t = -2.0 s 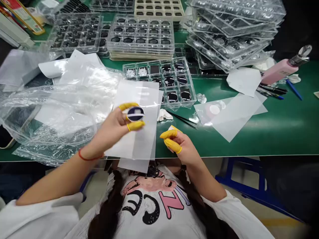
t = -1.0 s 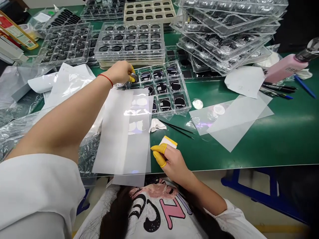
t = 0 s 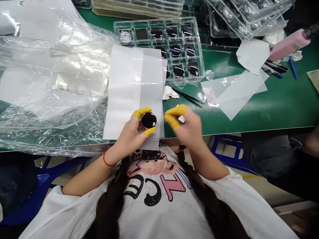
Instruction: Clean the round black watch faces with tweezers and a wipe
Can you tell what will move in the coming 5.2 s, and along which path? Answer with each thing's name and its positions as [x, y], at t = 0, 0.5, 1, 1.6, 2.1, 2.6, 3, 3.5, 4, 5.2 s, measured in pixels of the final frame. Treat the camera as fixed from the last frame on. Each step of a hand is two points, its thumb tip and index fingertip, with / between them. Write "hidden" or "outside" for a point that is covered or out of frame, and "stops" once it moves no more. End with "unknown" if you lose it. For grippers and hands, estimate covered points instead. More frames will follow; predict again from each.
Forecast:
round black watch face: [149, 120] [146, 122] [148, 124] [148, 124] [149, 127] [150, 125] [147, 123] [140, 131] [124, 117] [128, 116]
crumpled white wipe: [170, 93] [170, 91] [152, 124] [159, 121] [149, 123] [158, 119] [158, 131] [170, 117] stops
black tweezers: [187, 96] [187, 96] [187, 96] [187, 96] [187, 96] [187, 96] [187, 96] [187, 94] [185, 92] [183, 88]
left hand: [155, 129]/[150, 111] [154, 131]/[147, 114] [153, 133]/[151, 117] [155, 134]/[151, 117] [155, 136]/[153, 118] [155, 136]/[152, 117] [154, 132]/[149, 116] [142, 136]/[145, 124] [134, 126]/[122, 109] [137, 124]/[126, 106]
right hand: [167, 117]/[165, 117] [166, 94]/[165, 94] [152, 129]/[145, 130] [161, 128]/[155, 128] [154, 129]/[145, 129] [164, 122]/[154, 118] [164, 132]/[156, 130] [190, 101]/[191, 96] [186, 95]/[188, 95] [186, 85]/[179, 88]

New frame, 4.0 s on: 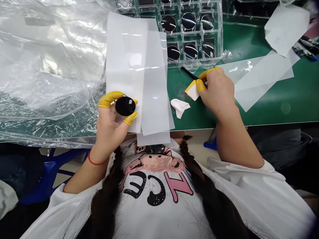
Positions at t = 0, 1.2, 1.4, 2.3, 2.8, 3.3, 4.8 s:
round black watch face: [125, 106] [129, 105] [143, 120] [151, 123] [151, 123] [148, 121] [152, 127]
black tweezers: [195, 78] [197, 71] [193, 78] [176, 79] [176, 80] [208, 80] [198, 105]
left hand: [137, 116]/[122, 97] [141, 114]/[127, 93] [145, 126]/[146, 109] [148, 127]/[154, 116] [147, 127]/[153, 117] [146, 126]/[151, 114] [154, 133]/[154, 117]
right hand: [196, 82]/[198, 81] [202, 66]/[191, 71] [193, 70]/[182, 78] [156, 86]/[162, 87] [153, 87]/[161, 88] [186, 89]/[190, 95] [175, 111]/[178, 111]

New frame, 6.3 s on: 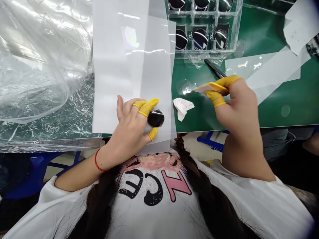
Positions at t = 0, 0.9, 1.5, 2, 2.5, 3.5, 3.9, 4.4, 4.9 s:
yellow and white scraper card: [209, 88] [173, 105] [159, 99] [153, 115] [161, 101] [159, 121] [159, 134] [166, 123] [177, 135]
left hand: [152, 124]/[158, 103] [152, 125]/[158, 100] [153, 124]/[153, 95] [150, 125]/[152, 93] [153, 123]/[151, 92] [158, 125]/[157, 97] [161, 126]/[161, 101] [155, 124]/[164, 104] [156, 124]/[161, 102]
right hand: [205, 94]/[206, 91] [170, 107]/[172, 108] [153, 104]/[160, 106] [153, 115]/[157, 116] [157, 105]/[154, 105] [168, 120]/[161, 117] [165, 135]/[157, 134] [172, 122]/[165, 119] [176, 134]/[171, 134]

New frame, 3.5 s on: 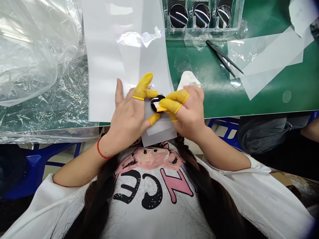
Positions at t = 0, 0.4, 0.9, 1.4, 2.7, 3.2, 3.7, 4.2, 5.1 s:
round black watch face: [158, 103] [160, 104] [161, 105] [162, 105] [161, 106] [160, 109] [159, 102] [157, 106] [160, 105]
crumpled white wipe: [188, 80] [188, 80] [188, 80] [188, 80] [188, 80] [188, 80] [188, 80] [184, 88] [176, 101]
yellow and white scraper card: [160, 106] [159, 121] [166, 107] [176, 121] [217, 90] [179, 107] [213, 78] stops
left hand: [159, 113]/[157, 80] [162, 114]/[162, 84] [155, 113]/[165, 88] [156, 113]/[162, 87] [155, 113]/[164, 90] [159, 115]/[162, 95] [157, 113]/[161, 87] [160, 113]/[157, 83] [156, 112]/[160, 91]
right hand: [169, 106]/[162, 103] [166, 123]/[158, 122] [174, 108]/[166, 105] [178, 121]/[173, 121] [210, 85]/[209, 86] [170, 103]/[172, 103] [205, 77]/[217, 61] [158, 101]/[149, 101] [178, 105]/[169, 105]

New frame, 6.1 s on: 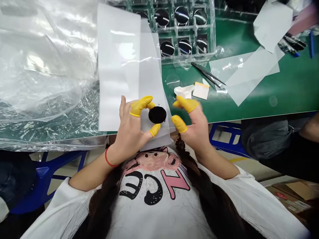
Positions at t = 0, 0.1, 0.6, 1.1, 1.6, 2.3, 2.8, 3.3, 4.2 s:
round black watch face: [158, 115] [159, 116] [160, 125] [160, 126] [158, 127] [159, 123] [162, 117] [165, 118] [154, 117]
crumpled white wipe: [183, 92] [183, 92] [183, 92] [183, 92] [183, 92] [183, 92] [183, 92] [183, 92] [151, 111]
left hand: [156, 124]/[154, 99] [159, 127]/[156, 102] [166, 124]/[171, 111] [170, 123]/[172, 114] [170, 122]/[167, 117] [170, 117]/[165, 110] [169, 133]/[163, 104] [171, 130]/[169, 106] [158, 125]/[154, 97]
right hand: [172, 116]/[172, 100] [160, 124]/[158, 112] [156, 138]/[164, 140] [157, 138]/[165, 140] [155, 138]/[165, 140] [156, 135]/[160, 137] [162, 125]/[161, 126] [176, 103]/[171, 127] [155, 111]/[150, 113]

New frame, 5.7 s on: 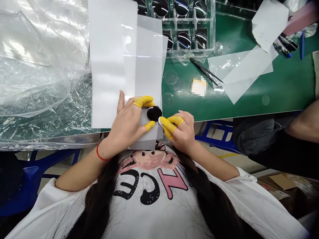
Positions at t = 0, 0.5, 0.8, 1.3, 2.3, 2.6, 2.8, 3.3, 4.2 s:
round black watch face: [155, 114] [154, 113] [153, 112] [149, 111] outside stops
round black watch face: outside outside outside outside outside outside outside [172, 95] [144, 106]
crumpled white wipe: [160, 121] [166, 112] [154, 110] [159, 106] [170, 97] stops
left hand: [154, 123]/[154, 104] [151, 119]/[152, 101] [150, 119]/[151, 102] [147, 120]/[149, 100] outside outside outside [170, 80]/[176, 82] [151, 114]/[144, 93]
right hand: [164, 124]/[161, 123] [168, 114]/[163, 113] [160, 115]/[154, 113] [154, 114]/[149, 112] [185, 97]/[181, 93] [184, 96]/[179, 93] [185, 95]/[179, 91] [195, 91]/[175, 84] [186, 74]/[185, 76]

